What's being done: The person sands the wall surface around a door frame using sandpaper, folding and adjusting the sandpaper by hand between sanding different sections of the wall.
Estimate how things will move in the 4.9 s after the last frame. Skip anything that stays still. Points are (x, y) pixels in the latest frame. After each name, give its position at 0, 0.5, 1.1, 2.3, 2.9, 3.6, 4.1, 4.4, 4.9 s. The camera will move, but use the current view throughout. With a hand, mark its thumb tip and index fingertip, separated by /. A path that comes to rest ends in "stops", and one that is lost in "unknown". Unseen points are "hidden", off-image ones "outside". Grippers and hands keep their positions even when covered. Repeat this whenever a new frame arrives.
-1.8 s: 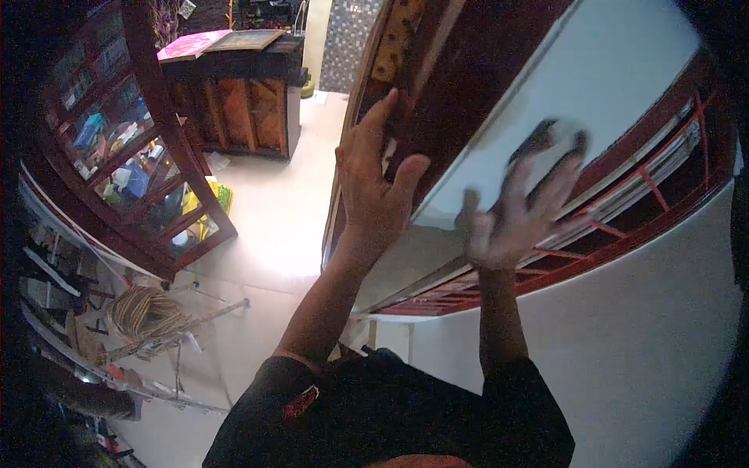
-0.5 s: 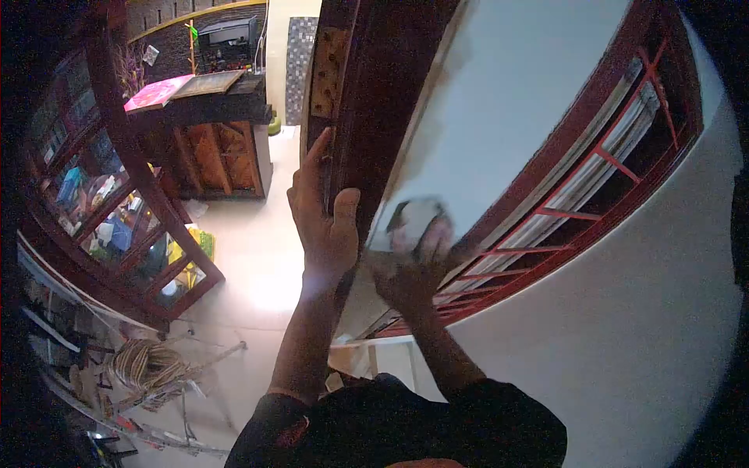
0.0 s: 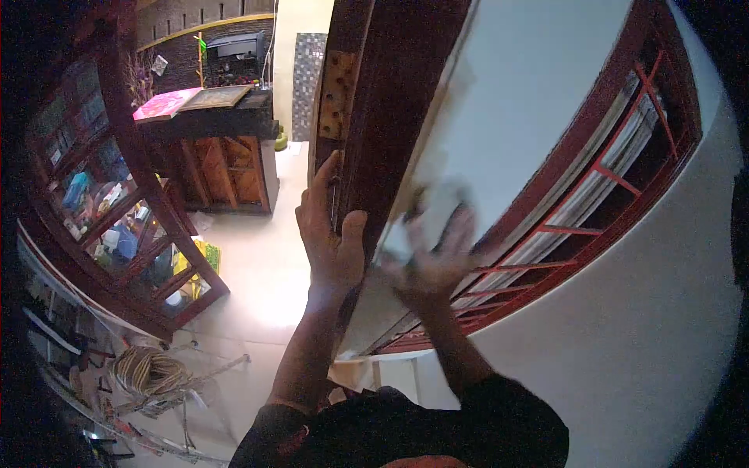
folded sandpaper pad: (438, 209) (506, 116) hidden outside outside hidden hidden hidden (641, 37)
left hand: (359, 206)/(326, 158) (361, 206)/(327, 158) (365, 211)/(326, 161) (365, 208)/(326, 164) (392, 150)/(357, 84) (431, 81)/(462, 41) outside outside outside
right hand: (386, 251)/(413, 208) (415, 195)/(464, 128) outside (457, 133)/(480, 12) (533, 9)/outside (535, 24)/outside (554, 27)/outside (574, 29)/outside (562, 28)/outside

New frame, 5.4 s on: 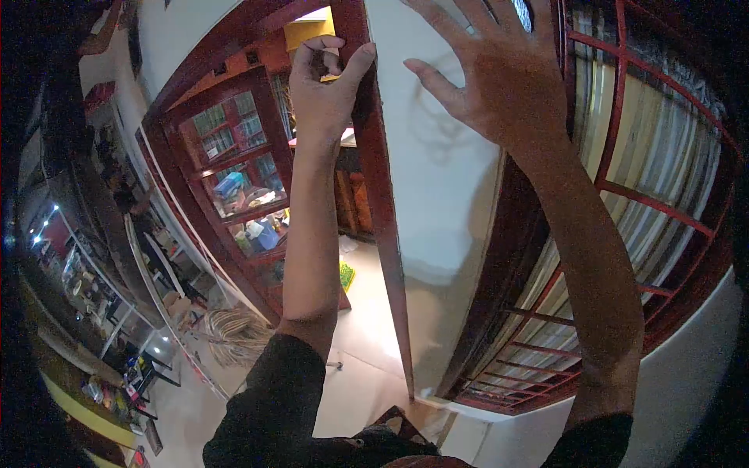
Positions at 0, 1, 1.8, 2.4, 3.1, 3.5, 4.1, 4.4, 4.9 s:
folded sandpaper pad: (501, 14) outside outside (385, 1) outside outside (388, 5) (377, 120) outside
left hand: (371, 50)/(341, 48) (373, 46)/(338, 56) (368, 40)/(338, 50) (369, 31)/(367, 48) (372, 33)/(371, 44) (373, 19)/(357, 42) (387, 80)/(358, 73) (422, 231)/(383, 172) (422, 235)/(385, 180)
right hand: (419, 64)/outside (417, 71)/outside (383, 53)/outside (387, 62)/outside (394, 61)/outside (389, 64)/outside (383, 80)/(373, 5) (413, 193)/(386, 124) (369, 65)/(345, 3)

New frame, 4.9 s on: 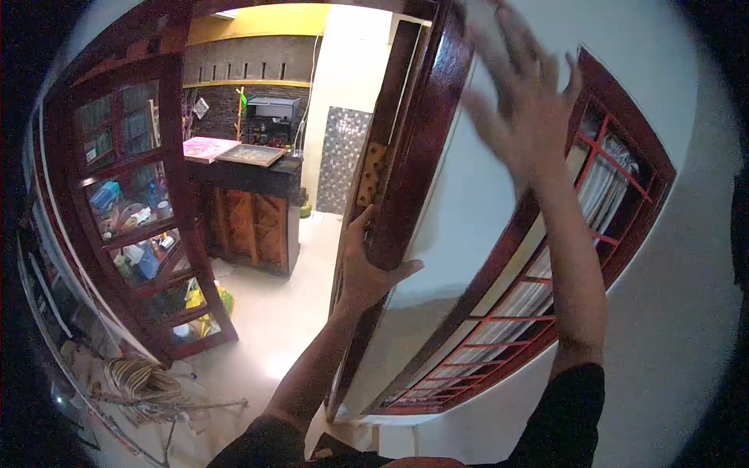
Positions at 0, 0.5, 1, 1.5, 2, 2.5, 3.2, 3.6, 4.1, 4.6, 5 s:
folded sandpaper pad: (487, 26) hidden hidden hidden hidden hidden hidden hidden hidden hidden (413, 166)
left hand: (419, 265)/(371, 210) (412, 249)/(373, 199) (461, 35)/(415, 11) (462, 33)/(401, 14) (473, 64)/(421, 25) (475, 66)/(427, 21) (469, 62)/(422, 20) (466, 60)/(420, 18) (465, 55)/(411, 12) (475, 73)/(429, 33) (412, 275)/(375, 226)
right hand: (456, 109)/(469, 44) (504, 16)/outside (514, 5)/outside (517, 5)/outside (516, 7)/outside (519, 13)/outside (522, 15)/outside (524, 16)/outside (523, 16)/outside (519, 17)/outside (404, 228)/(412, 171)

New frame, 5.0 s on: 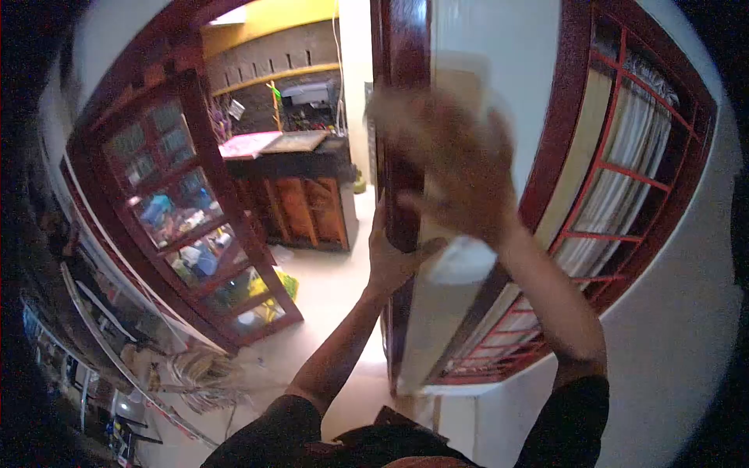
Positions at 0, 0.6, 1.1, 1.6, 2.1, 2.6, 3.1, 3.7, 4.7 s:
folded sandpaper pad: (405, 117) (423, 180) (491, 56) (514, 98) (447, 297) (451, 287) (494, 207) (495, 3) (471, 27)
left hand: (440, 238)/(395, 189) (436, 264)/(384, 208) (436, 263)/(383, 208) (428, 259)/(390, 213) (419, 293)/(389, 263) (386, 281)/(371, 263) (412, 253)/(391, 234) (420, 254)/(389, 225) (419, 277)/(382, 236)
right hand: (410, 186)/(404, 123) (442, 239)/(424, 199) (457, 157)/(467, 92) (456, 196)/(473, 139) (418, 323)/(436, 298) (430, 312)/(436, 287) (458, 237)/(476, 195) (469, 71)/(476, 11) (463, 106)/(465, 45)

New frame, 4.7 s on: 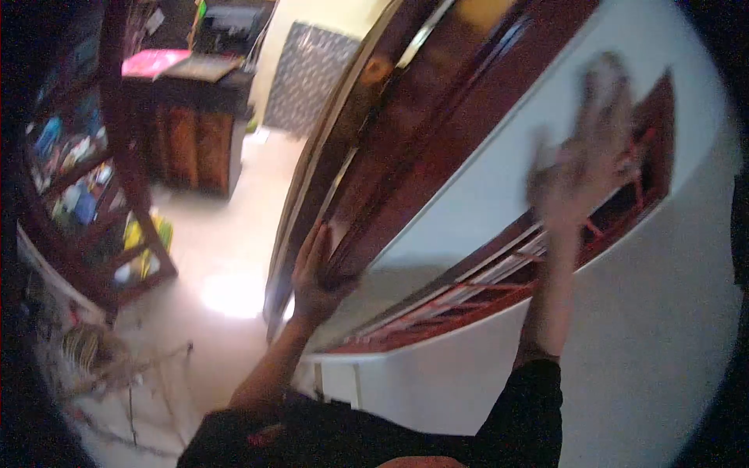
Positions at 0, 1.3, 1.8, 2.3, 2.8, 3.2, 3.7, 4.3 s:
folded sandpaper pad: (604, 87) (337, 358) (400, 305) (423, 210) (420, 218) (418, 226) (416, 236) (457, 194)
left hand: (357, 278)/(318, 225) (343, 361)/(338, 348) (401, 310)/(414, 320) (409, 292)/(420, 256) (297, 204)/(290, 161) (299, 238)/(283, 194) (417, 275)/(414, 236) (450, 254)/(473, 213)
right hand: (536, 142)/(575, 86) (347, 361)/(348, 358) (361, 369)/(354, 368) (356, 372)/(353, 371) (370, 385)/(362, 392) (410, 394)/(399, 403) (389, 377)/(373, 379) (420, 351)/(384, 361)

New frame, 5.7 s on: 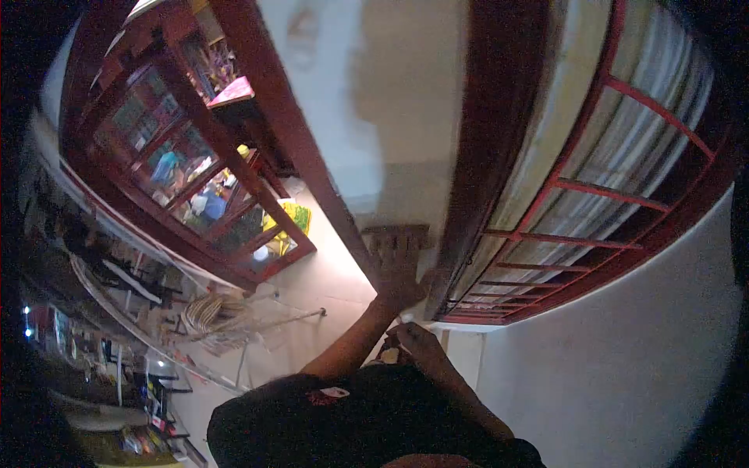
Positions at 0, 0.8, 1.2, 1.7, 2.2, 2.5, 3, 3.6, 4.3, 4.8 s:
folded sandpaper pad: (396, 239) (374, 122) (383, 185) (373, 169) outside outside (350, 83) (380, 207) (407, 224) (405, 215)
left hand: (433, 262)/(412, 223) (454, 178)/(390, 115) (433, 210)/(398, 166) (427, 175)/(386, 138) (449, 40)/outside (458, 32)/outside (453, 136)/(389, 63) (436, 220)/(398, 184) (435, 248)/(420, 212) (432, 238)/(417, 209)
right hand: (398, 331)/(389, 336) (404, 358)/(395, 361) (417, 354)/(409, 354) (411, 351)/(404, 350) (409, 343)/(399, 342) (411, 338)/(401, 340) (418, 342)/(404, 347) (410, 360)/(409, 358) (407, 315)/(408, 308) (421, 293)/(421, 292)

